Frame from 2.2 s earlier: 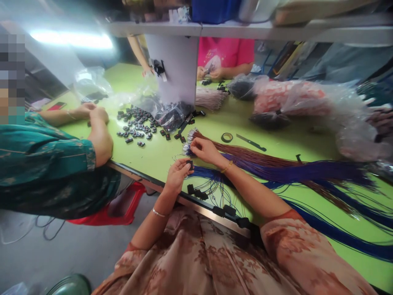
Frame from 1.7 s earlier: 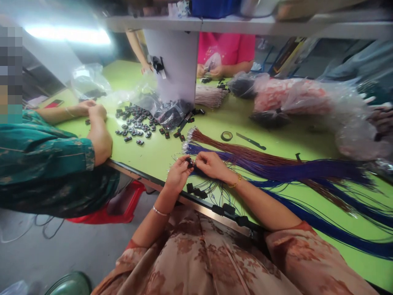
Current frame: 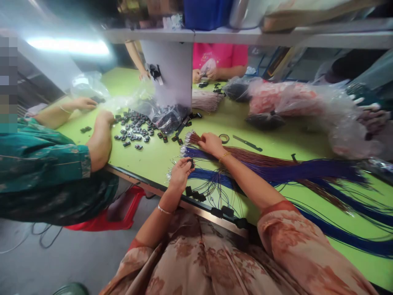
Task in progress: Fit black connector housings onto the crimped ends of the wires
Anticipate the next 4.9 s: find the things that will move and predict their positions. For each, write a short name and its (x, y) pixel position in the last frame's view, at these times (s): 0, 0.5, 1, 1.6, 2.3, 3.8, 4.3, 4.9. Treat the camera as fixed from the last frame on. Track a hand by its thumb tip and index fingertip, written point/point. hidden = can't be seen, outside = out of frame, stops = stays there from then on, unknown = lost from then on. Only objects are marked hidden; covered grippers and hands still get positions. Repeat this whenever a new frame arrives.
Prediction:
black connector housing: (192, 163) (191, 164) (190, 163) (190, 163) (193, 166) (204, 202) stops
black connector housing: (165, 139) (165, 139) (165, 139) (165, 139) (165, 139) (163, 143) (175, 161) (175, 163)
brown crimped wire: hidden (199, 137) (191, 150) (195, 163) (196, 166) hidden hidden hidden
left hand: (192, 162)/(189, 159) (192, 163)/(190, 160) (191, 163)/(188, 160) (190, 163)/(188, 159) (195, 166)/(192, 162) (168, 145)/(165, 139) (179, 162)/(176, 157) (176, 163)/(174, 158)
right hand: (200, 141)/(202, 142) (201, 136)/(201, 139) (194, 151)/(195, 154) (197, 162)/(200, 166) (197, 165)/(199, 168) (197, 170)/(198, 171) (196, 168)/(198, 169) (192, 164)/(192, 166)

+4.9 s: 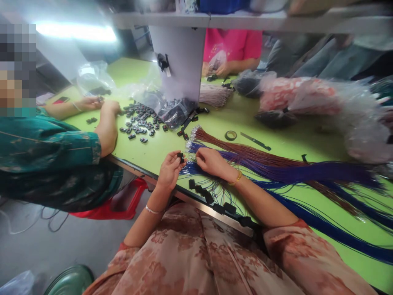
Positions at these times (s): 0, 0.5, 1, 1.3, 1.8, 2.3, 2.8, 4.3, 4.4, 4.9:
black connector housing: (181, 157) (188, 161) (190, 159) (190, 160) (191, 163) (192, 163) (193, 161) stops
left hand: (181, 158)/(179, 153) (189, 160)/(187, 156) (191, 160)/(189, 154) (190, 161)/(190, 154) (193, 163)/(190, 156) (194, 163)/(191, 157) (195, 161)/(193, 157) stops
right hand: (198, 159)/(197, 161) (200, 159)/(200, 161) (198, 163)/(199, 164) (198, 164)/(200, 165) (197, 166)/(198, 168) (198, 159)/(198, 163) (205, 147)/(205, 148) (199, 155)/(200, 158) (200, 159)/(203, 163) (201, 162)/(205, 167)

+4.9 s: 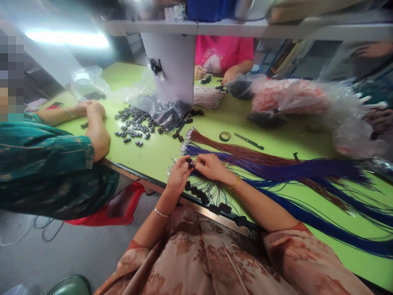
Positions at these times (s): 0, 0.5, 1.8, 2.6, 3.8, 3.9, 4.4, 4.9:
brown crimped wire: hidden hidden hidden (201, 127) (197, 158) stops

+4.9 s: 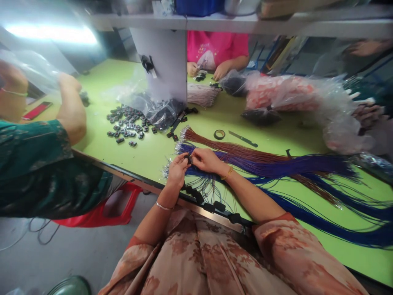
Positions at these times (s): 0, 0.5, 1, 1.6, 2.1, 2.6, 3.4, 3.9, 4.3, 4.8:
black connector housing: (189, 159) (193, 168) (203, 184) (218, 207) stops
black connector housing: (170, 134) (170, 134) (170, 134) (161, 139) (176, 157) (181, 160) stops
left hand: (190, 159)/(187, 155) (197, 170)/(198, 162) (202, 170)/(202, 167) (164, 142)/(164, 137) (176, 156)/(176, 151) (180, 156)/(182, 153) (184, 159)/(184, 156) stops
right hand: (193, 159)/(194, 161) (195, 155)/(197, 160) (191, 166)/(192, 166) (191, 162)/(191, 163) (186, 159)/(187, 162) (189, 162)/(193, 165) (187, 165)/(189, 170) (196, 148)/(196, 148) (194, 146)/(195, 148) (184, 145)/(184, 147)

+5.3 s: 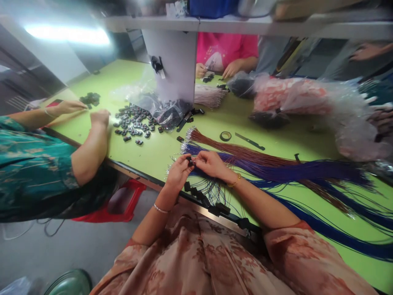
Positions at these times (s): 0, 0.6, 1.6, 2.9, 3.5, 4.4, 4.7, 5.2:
black connector housing: (190, 161) (190, 160) (191, 160) (192, 161) (190, 160) (194, 163) (195, 165) (206, 182)
brown crimped wire: hidden hidden hidden (190, 130) (196, 159) (197, 163) hidden hidden
left hand: (190, 161)/(189, 156) (191, 160)/(189, 156) (193, 159)/(191, 156) (193, 160)/(191, 157) (191, 159)/(190, 155) (195, 161)/(192, 157) (200, 167)/(199, 161) (231, 211)/(237, 202)
right hand: (196, 161)/(199, 165) (196, 161)/(200, 166) (197, 141)/(197, 142) (191, 129)/(191, 131) (196, 157)/(200, 161) (197, 162)/(200, 165) (200, 157)/(203, 164) (193, 166)/(195, 166)

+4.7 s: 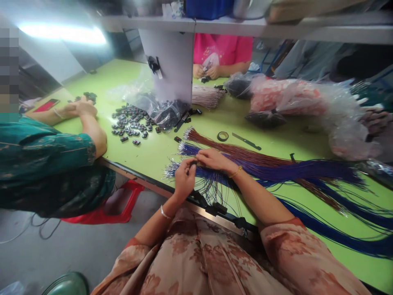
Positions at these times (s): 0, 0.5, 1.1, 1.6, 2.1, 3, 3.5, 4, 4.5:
black connector housing: (192, 165) (204, 182) (221, 208) stops
black connector housing: (136, 143) (136, 143) (144, 147) (176, 159) (183, 161) (183, 164) (184, 163) (185, 162) (187, 163)
purple crimped wire: hidden hidden hidden hidden hidden hidden (186, 143) (191, 162) (192, 163)
left hand: (197, 167)/(196, 160) (228, 211)/(233, 202) (147, 149)/(149, 146) (179, 164)/(178, 153) (185, 166)/(184, 155) (186, 168)/(185, 158) (186, 162)/(184, 157) stops
right hand: (197, 157)/(201, 163) (190, 166)/(192, 165) (192, 163)/(192, 165) (189, 163)/(189, 165) (190, 164)/(192, 166) (196, 140)/(197, 142) (188, 143)/(187, 144) (193, 162)/(194, 165) (192, 163)/(195, 167)

